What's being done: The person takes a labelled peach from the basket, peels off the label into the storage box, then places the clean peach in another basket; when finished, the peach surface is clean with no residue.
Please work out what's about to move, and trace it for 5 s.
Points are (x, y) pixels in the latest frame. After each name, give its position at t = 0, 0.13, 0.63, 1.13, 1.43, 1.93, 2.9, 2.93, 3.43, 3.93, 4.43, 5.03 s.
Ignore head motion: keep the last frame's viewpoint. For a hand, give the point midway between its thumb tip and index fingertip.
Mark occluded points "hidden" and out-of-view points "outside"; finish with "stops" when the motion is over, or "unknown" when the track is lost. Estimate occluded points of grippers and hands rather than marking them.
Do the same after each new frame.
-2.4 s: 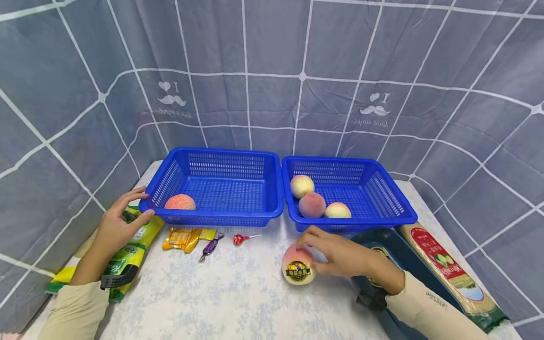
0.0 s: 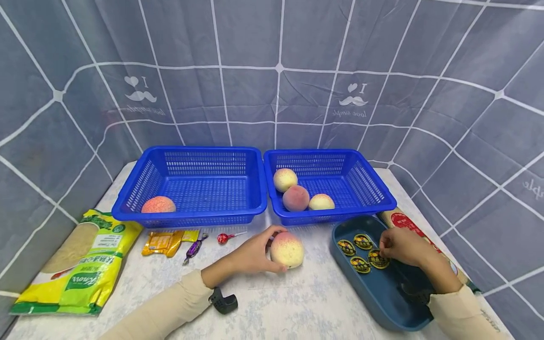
pink and cream peach: (287, 250) (287, 250) (287, 250) (287, 250) (287, 251) (287, 251) (317, 153) (319, 155) (324, 175) (318, 184) (318, 189) (318, 189)
left hand: (285, 251) (285, 251) (284, 251) (284, 251) (284, 251) (284, 251) (314, 151) (316, 152) (321, 173) (313, 181) (288, 163) (132, 208)
right hand: (378, 254) (377, 255) (379, 250) (376, 250) (374, 253) (366, 244) (385, 199) (385, 199) (385, 199) (384, 198) (384, 198) (375, 181)

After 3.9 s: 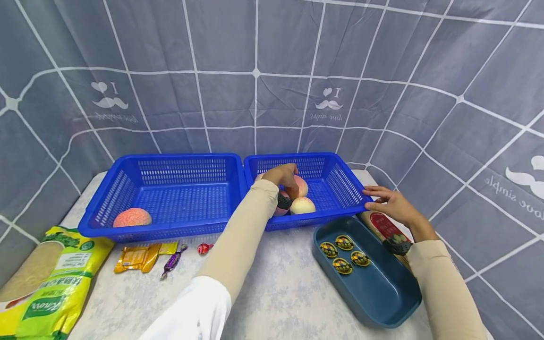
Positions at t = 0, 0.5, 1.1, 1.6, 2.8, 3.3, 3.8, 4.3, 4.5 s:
red-speckled cream peach: (132, 220) (132, 220) (132, 220) (132, 220) (132, 220) (126, 220) (130, 220) (144, 199) (168, 191)
black and yellow fruit label: hidden hidden hidden hidden hidden hidden hidden (144, 208) (167, 199)
left hand: (294, 185) (268, 168) (101, 222) (90, 225) stops
right hand: (362, 199) (362, 199) (353, 183) (246, 158) (123, 217) (117, 221) (122, 223) (135, 197) (158, 186)

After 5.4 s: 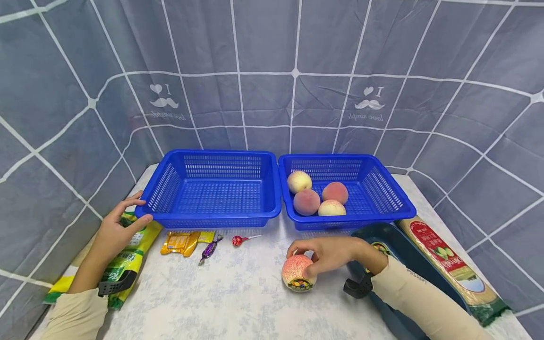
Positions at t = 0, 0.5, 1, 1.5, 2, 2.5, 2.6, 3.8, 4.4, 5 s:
red-speckled cream peach: (299, 273) (300, 262) (302, 260) (303, 259) (303, 257) (302, 256) (302, 257) (308, 237) (328, 161) hidden
black and yellow fruit label: (299, 284) (300, 264) (303, 259) (306, 258) (358, 255) (394, 295) (392, 294) stops
left hand: (145, 210) (146, 202) (281, 265) (306, 260) (304, 259) (303, 258) (303, 258) (307, 236) (327, 157) unknown
right hand: (293, 267) (301, 254) (304, 254) (309, 251) (361, 249) (393, 287) (389, 288) (401, 205) (403, 207) unknown

